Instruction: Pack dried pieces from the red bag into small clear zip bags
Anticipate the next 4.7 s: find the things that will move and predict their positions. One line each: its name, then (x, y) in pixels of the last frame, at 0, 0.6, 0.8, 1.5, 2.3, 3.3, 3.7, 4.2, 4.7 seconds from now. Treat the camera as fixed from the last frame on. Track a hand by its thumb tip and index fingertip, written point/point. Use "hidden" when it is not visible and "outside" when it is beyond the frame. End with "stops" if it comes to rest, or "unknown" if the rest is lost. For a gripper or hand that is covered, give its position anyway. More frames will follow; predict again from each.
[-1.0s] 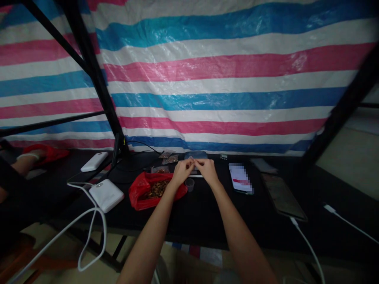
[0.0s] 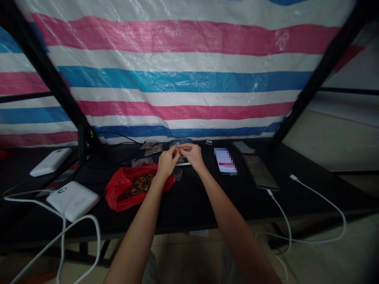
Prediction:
small clear zip bag: (180, 154) (179, 150) (177, 153) (158, 154) (142, 167) (137, 170) (136, 171) (141, 165) (138, 166)
left hand: (179, 151)/(180, 153) (174, 150)/(173, 154) (175, 148)/(172, 145) (157, 155)/(158, 145) (126, 173)/(135, 164) (134, 169)/(134, 161) (130, 167)/(133, 164) (134, 175)/(133, 174) (128, 173)/(129, 172)
right hand: (180, 149)/(178, 148) (184, 146)/(182, 148) (180, 148)/(179, 149) (163, 154)/(158, 147) (150, 162)/(147, 157) (144, 158)/(141, 159) (141, 161)/(137, 158) (142, 158)/(143, 157) (144, 167)/(143, 165)

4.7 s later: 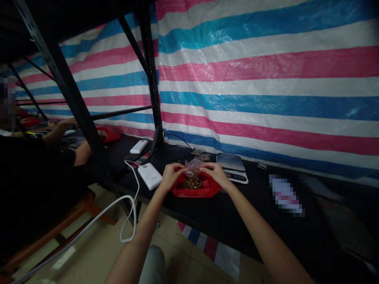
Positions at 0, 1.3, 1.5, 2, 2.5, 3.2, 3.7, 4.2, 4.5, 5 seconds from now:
small clear zip bag: (194, 167) (195, 164) (197, 167) (202, 172) (212, 163) (248, 159) (243, 161) (242, 162) (240, 161) (239, 167)
left hand: (187, 170)/(186, 170) (189, 171)/(188, 170) (191, 171)/(189, 170) (196, 172)/(194, 172) (205, 166)/(204, 168) (240, 165)/(239, 167) (233, 167)/(233, 168) (235, 168)/(233, 169) (237, 171)/(234, 173) (234, 171)/(235, 171)
right hand: (200, 169)/(198, 168) (202, 169)/(202, 169) (202, 168)/(201, 159) (208, 162)/(205, 159) (218, 167)/(215, 161) (251, 169)/(248, 170) (249, 170)/(246, 172) (247, 172)/(245, 174) (245, 172)/(244, 172) (243, 174)/(242, 174)

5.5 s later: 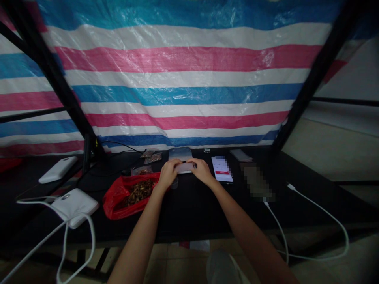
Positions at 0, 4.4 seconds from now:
small clear zip bag: (185, 167) (237, 153)
left hand: (180, 166)/(184, 165) (170, 156)/(172, 166)
right hand: (190, 166)/(186, 164) (236, 157)/(243, 149)

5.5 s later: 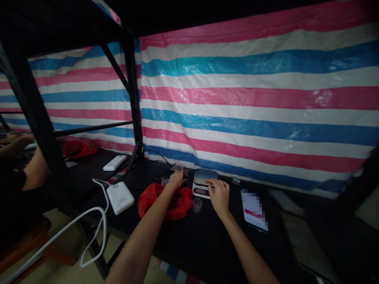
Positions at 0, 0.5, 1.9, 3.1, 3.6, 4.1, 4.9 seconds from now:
small clear zip bag: (179, 169) (181, 170) (219, 177) (210, 184) (210, 187) (212, 185) (216, 184)
left hand: (185, 178)/(185, 169) (184, 177)/(185, 174) (215, 181)/(212, 186) (211, 181)/(210, 187) (211, 181)/(211, 185) (212, 182)/(213, 186) (216, 187)/(214, 192)
right hand: (211, 184)/(206, 183) (210, 186)/(205, 186) (224, 177)/(231, 172) (212, 183)/(209, 180) (213, 184)/(210, 180) (215, 183)/(213, 181) (221, 178)/(218, 178)

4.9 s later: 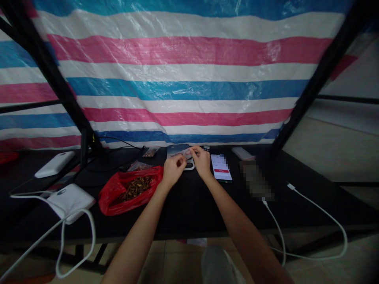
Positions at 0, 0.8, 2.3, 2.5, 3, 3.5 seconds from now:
small clear zip bag: (185, 155) (176, 153) (133, 180) (133, 179) (128, 181) (130, 181)
left hand: (186, 159)/(186, 164) (180, 155)/(180, 157) (102, 189)/(109, 190) (93, 184)/(100, 183) (127, 183)/(124, 181) (121, 178)/(122, 181)
right hand: (190, 149)/(188, 150) (184, 158)/(178, 154) (136, 173)/(131, 168) (136, 172)/(133, 168) (133, 175)/(128, 163) (139, 177)/(140, 174)

